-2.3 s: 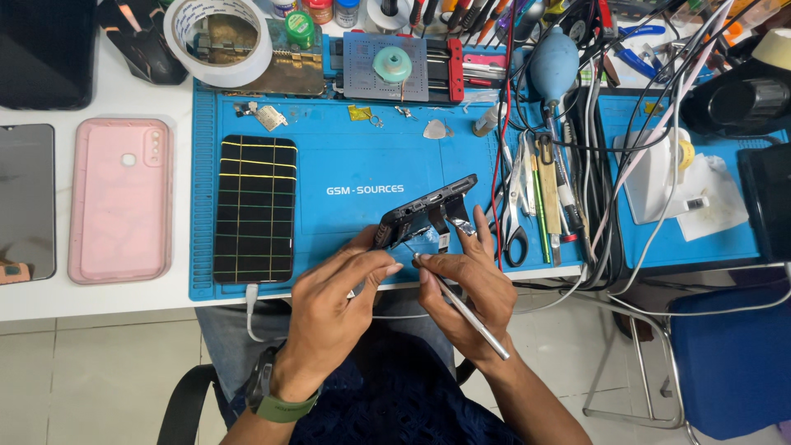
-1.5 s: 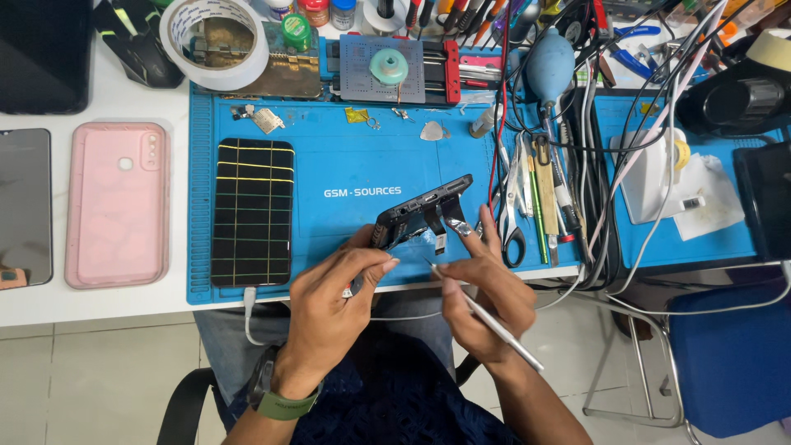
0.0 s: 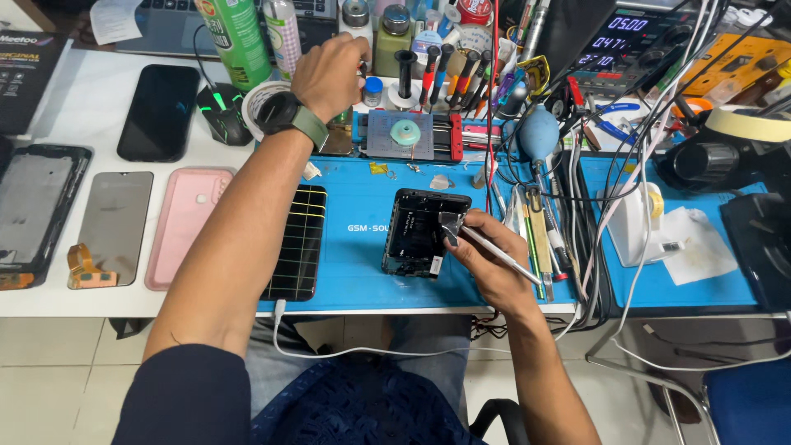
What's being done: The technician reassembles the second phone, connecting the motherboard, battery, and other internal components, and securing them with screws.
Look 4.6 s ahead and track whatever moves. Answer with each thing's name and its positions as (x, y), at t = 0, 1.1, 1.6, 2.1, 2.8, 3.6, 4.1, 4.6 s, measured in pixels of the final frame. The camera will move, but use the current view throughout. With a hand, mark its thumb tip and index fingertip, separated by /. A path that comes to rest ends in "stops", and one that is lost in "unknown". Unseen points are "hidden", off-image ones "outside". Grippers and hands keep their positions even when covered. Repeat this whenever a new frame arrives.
opened black phone with exposed motherboard: (424, 234) (421, 231) (377, 231) (393, 244) (374, 231) (402, 262) (394, 266) (397, 268)
left hand: (357, 84)/(366, 58) (405, 233)/(404, 223) (353, 236)/(354, 209) (383, 266)/(362, 210) (356, 265)/(327, 230) (383, 272)/(374, 229) (388, 261)/(372, 226) (375, 263)/(373, 231)
right hand: (451, 244)/(455, 225) (470, 235)/(464, 216) (555, 248)/(530, 216) (438, 260)/(438, 220) (426, 250)/(442, 195) (426, 236)/(433, 203) (413, 252)/(424, 211) (413, 256)/(419, 209)

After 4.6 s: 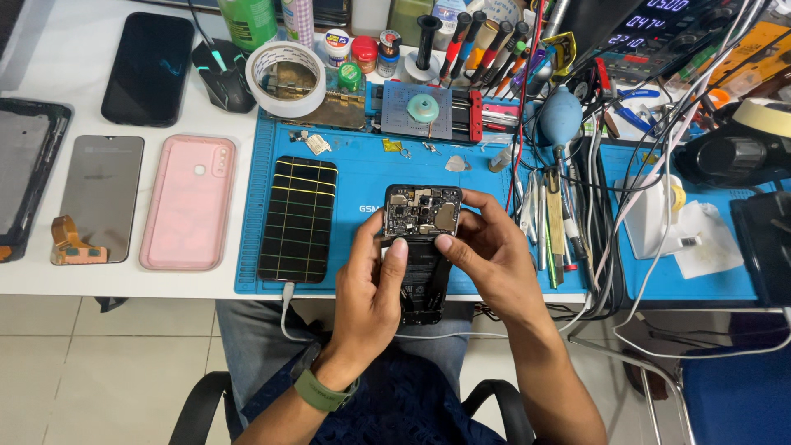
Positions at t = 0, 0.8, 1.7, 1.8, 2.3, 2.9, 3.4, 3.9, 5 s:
opened black phone with exposed motherboard: (419, 252) (418, 254) (415, 253) (415, 254) (407, 257) (410, 259) (405, 257) (407, 259) (406, 264)
left hand: (398, 246)/(395, 212) (415, 247)/(401, 214) (411, 256)/(395, 234) (410, 257)/(394, 234) (404, 253)/(389, 233) (406, 256)/(392, 233) (408, 253)/(389, 230) (404, 258)/(393, 229) (396, 254)/(394, 228)
right hand: (436, 240)/(443, 191) (433, 246)/(441, 198) (433, 255)/(436, 221) (430, 263)/(434, 220) (443, 255)/(458, 235) (438, 250)/(428, 254) (429, 258)/(427, 258) (431, 257)/(429, 257) (426, 261)/(423, 268)

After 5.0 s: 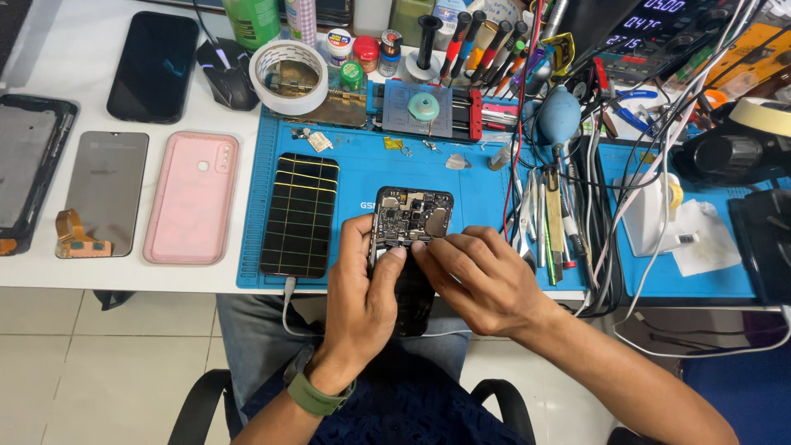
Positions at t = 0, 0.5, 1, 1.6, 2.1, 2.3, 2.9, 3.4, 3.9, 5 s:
opened black phone with exposed motherboard: (408, 256) (412, 255) (406, 258) (405, 262) (411, 277) (413, 277) (399, 293) (399, 285) (408, 293) (403, 285)
small black cleaning brush: hidden hidden hidden hidden hidden hidden hidden (586, 221) (475, 286) (461, 261)
left hand: (397, 247)/(395, 222) (408, 251)/(395, 226) (408, 256)/(388, 226) (419, 275)/(390, 227) (420, 280)/(398, 219) (425, 288)/(398, 219) (414, 300)/(394, 242) (407, 298)/(400, 237) (419, 304)/(412, 245) (413, 295)/(404, 232)
right hand: (427, 252)/(424, 259) (459, 252)/(449, 236) (428, 255)/(426, 250) (434, 256)/(419, 250) (573, 204)/(571, 197) (589, 209)/(592, 209) (582, 208)/(608, 197) (594, 241)/(589, 223) (438, 282)/(457, 273) (459, 261)/(466, 254)

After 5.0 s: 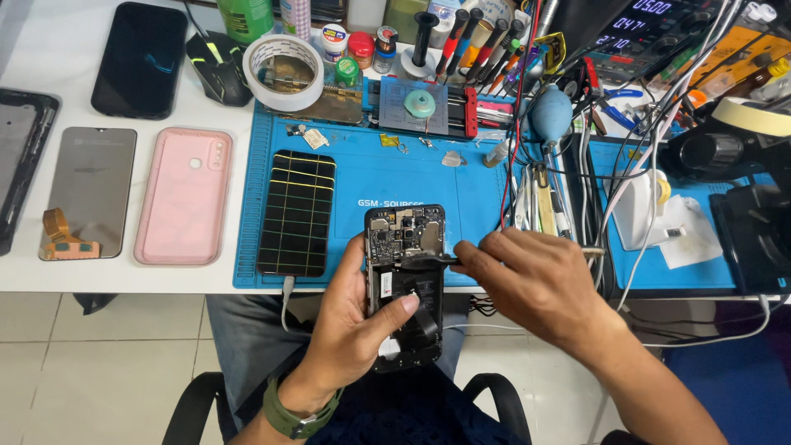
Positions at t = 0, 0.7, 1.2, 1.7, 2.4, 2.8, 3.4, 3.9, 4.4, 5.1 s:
opened black phone with exposed motherboard: (405, 286) (380, 280) (344, 297) (316, 290) (361, 296) (391, 297) (390, 292) (402, 292) stops
small black cleaning brush: (462, 261) (530, 159) outside outside (455, 256) (461, 270) (493, 257) (444, 278) (428, 280) (421, 281)
left hand: (416, 295)/(405, 233) (389, 286)/(372, 233) (343, 298)/(330, 250) (327, 300)/(311, 242) (373, 313)/(359, 244) (404, 313)/(393, 251) (405, 309)/(392, 246) (415, 313)/(407, 253) (409, 312)/(399, 252) (406, 317)/(396, 255)
right hand: (460, 261)/(467, 254) (536, 182)/(523, 138) outside outside (469, 260)/(466, 241) (468, 274)/(470, 260) (502, 265)/(503, 249) (444, 285)/(468, 277) (436, 286)/(462, 280) (424, 283)/(453, 285)

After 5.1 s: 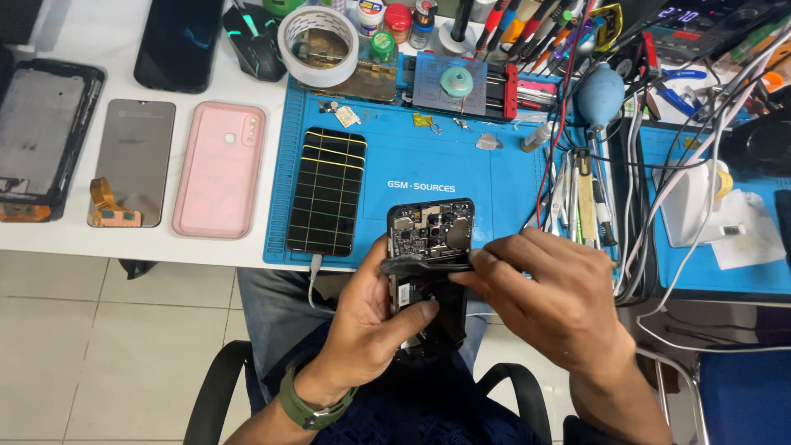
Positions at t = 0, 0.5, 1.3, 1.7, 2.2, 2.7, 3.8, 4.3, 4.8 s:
opened black phone with exposed motherboard: (429, 277) (422, 277) (420, 281) (436, 284) (429, 282) (445, 273) (433, 275) stops
small black cleaning brush: (455, 266) (542, 262) (540, 254) (469, 266) (471, 266) (440, 308) (477, 299) (470, 310) (499, 310)
left hand: (437, 301)/(430, 238) (432, 298)/(426, 231) (431, 299)/(426, 233) (446, 303)/(440, 241) (438, 299)/(432, 241) (459, 304)/(446, 229) (441, 287)/(428, 294) (442, 293)/(424, 300) (443, 286)/(434, 289)
right hand: (457, 268)/(488, 272) (545, 274)/(565, 267) (538, 265)/(559, 260) (473, 271)/(498, 266) (477, 272)/(497, 267) (437, 281)/(429, 271) (479, 299)/(500, 295) (468, 313)/(492, 298) (454, 344)/(477, 255)

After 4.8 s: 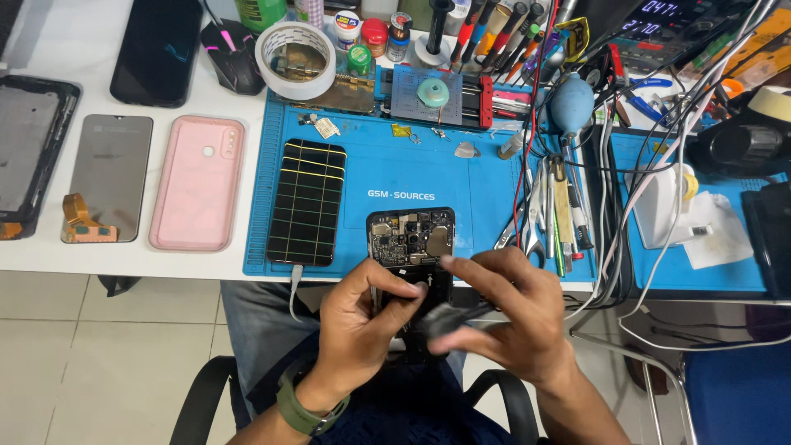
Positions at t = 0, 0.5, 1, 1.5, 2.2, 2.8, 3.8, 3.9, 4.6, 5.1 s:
opened black phone with exposed motherboard: (412, 282) (409, 283) (395, 272) (397, 280) (400, 285) (410, 294) (419, 297) stops
small black cleaning brush: (476, 314) (478, 324) (460, 303) (464, 307) (586, 196) hidden hidden hidden hidden hidden
left hand: (421, 293)/(413, 295) (428, 297)/(431, 270) (420, 292)/(418, 289) (426, 304)/(424, 296) (413, 288)/(355, 212) (422, 303)/(355, 216) (427, 305)/(388, 222) (430, 304)/(390, 218) (394, 299)/(378, 235) (393, 302)/(374, 243)
right hand: (432, 349)/(453, 260) (445, 292)/(446, 278) (468, 299)/(480, 294) (468, 303)/(491, 294) (570, 189)/(583, 164) (440, 291)/(445, 253) (443, 286)/(449, 254) (439, 281)/(451, 255) (416, 293)/(448, 228) (414, 301)/(420, 289)

